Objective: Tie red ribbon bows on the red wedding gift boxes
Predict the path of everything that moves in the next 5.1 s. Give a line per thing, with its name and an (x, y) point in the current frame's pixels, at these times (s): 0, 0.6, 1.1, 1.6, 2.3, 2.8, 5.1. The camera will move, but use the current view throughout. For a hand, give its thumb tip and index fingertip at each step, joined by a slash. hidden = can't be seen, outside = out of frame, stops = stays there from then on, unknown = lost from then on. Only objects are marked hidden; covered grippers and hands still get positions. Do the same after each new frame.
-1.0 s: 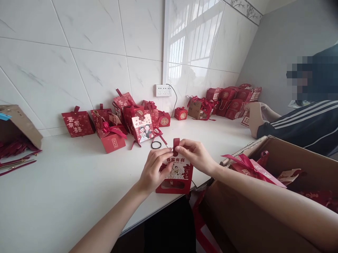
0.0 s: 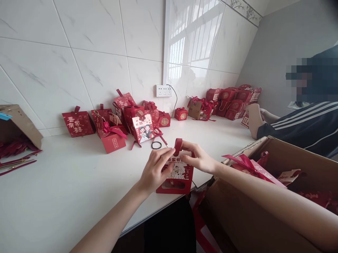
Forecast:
red gift box with clear window and strap handle: (175, 176) (176, 175) (176, 140) (169, 147) (182, 148) (176, 151) (278, 164)
left hand: (171, 162)/(176, 149) (169, 164)/(168, 148) (166, 159)/(156, 140) (148, 149)/(150, 138) (174, 170)/(172, 151) unknown
right hand: (178, 158)/(178, 155) (178, 150)/(179, 153) (196, 129)/(196, 130) (187, 136)/(187, 139) (196, 131)/(186, 128) (210, 171)/(204, 153) (205, 167)/(201, 164)

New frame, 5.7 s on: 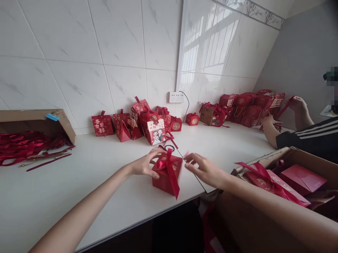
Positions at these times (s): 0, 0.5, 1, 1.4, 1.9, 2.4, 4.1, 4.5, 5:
red gift box with ribbon bow: (167, 174) (181, 175) (177, 178) (179, 178) (180, 169) (179, 163) hidden (303, 182) outside
left hand: (158, 176)/(166, 153) (170, 158)/(171, 156) (172, 157)/(165, 166) (170, 161)/(161, 170) (174, 172)/(171, 175) (159, 158)/(157, 165) (173, 168)/(166, 174) (174, 169)/(166, 175) (175, 169)/(168, 175)
right hand: (184, 165)/(182, 164) (187, 155)/(191, 167) (186, 166)/(191, 172) (186, 168)/(190, 174) (185, 182)/(180, 153) (183, 176)/(185, 147) unknown

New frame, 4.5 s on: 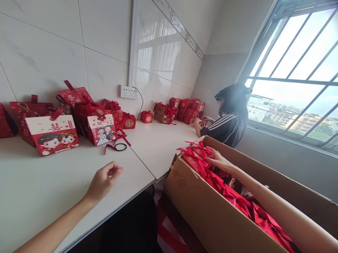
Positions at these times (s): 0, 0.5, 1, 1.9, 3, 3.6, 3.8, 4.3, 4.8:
red gift box with ribbon bow: (209, 155) (222, 141) (205, 152) (201, 155) stops
red and cream gift box with two large cartoon faces: (54, 135) (54, 135) (54, 135) (54, 135) (114, 176) (126, 173) (126, 173) (128, 173) (135, 148)
left hand: (124, 167)/(115, 177) (125, 168)/(117, 176) (126, 167)/(118, 176) (121, 165)/(118, 171) (101, 164)/(104, 163) (129, 150)/(127, 144) (125, 152)/(127, 150) (127, 155)/(134, 146) (111, 152)/(110, 138)
right hand: (204, 157)/(205, 147) (232, 142)/(222, 141) (210, 154)/(209, 148) (194, 138)/(190, 139) (134, 162)/(133, 155) (133, 155)/(132, 140) (132, 155)/(132, 150) (135, 156)/(135, 158) (147, 135)/(148, 137)

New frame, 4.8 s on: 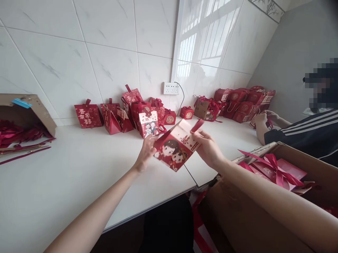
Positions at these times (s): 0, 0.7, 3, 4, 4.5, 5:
red and cream gift box with two large cartoon faces: (177, 146) (176, 155) outside outside outside outside
left hand: (156, 148)/(155, 133) (179, 180)/(163, 141) (177, 166)/(179, 166) unknown
right hand: (191, 135)/(192, 137) (183, 145)/(180, 144) (331, 174)/outside unknown

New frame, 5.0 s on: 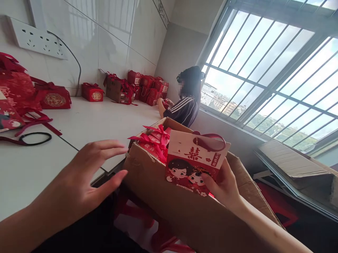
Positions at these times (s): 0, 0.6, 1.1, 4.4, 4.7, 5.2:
red and cream gift box with two large cartoon faces: (194, 164) (164, 181) (164, 200) hidden hidden hidden
red and cream gift box with bride and groom figures: (6, 116) (6, 116) (6, 116) outside (41, 170) (46, 176)
right hand: (200, 173)/(203, 161) (179, 186)/(176, 166) (180, 195)/(172, 162) unknown

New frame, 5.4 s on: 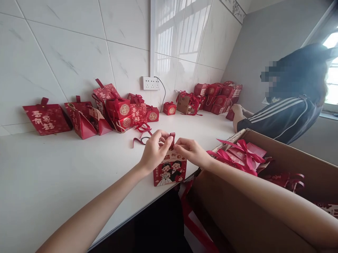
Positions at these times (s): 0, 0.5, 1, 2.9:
red and cream gift box with bride and groom figures: (170, 168) (171, 168) (170, 169) (181, 140)
left hand: (172, 138)/(170, 140) (171, 137)/(169, 139) (174, 149)/(171, 151) (164, 128)/(164, 128)

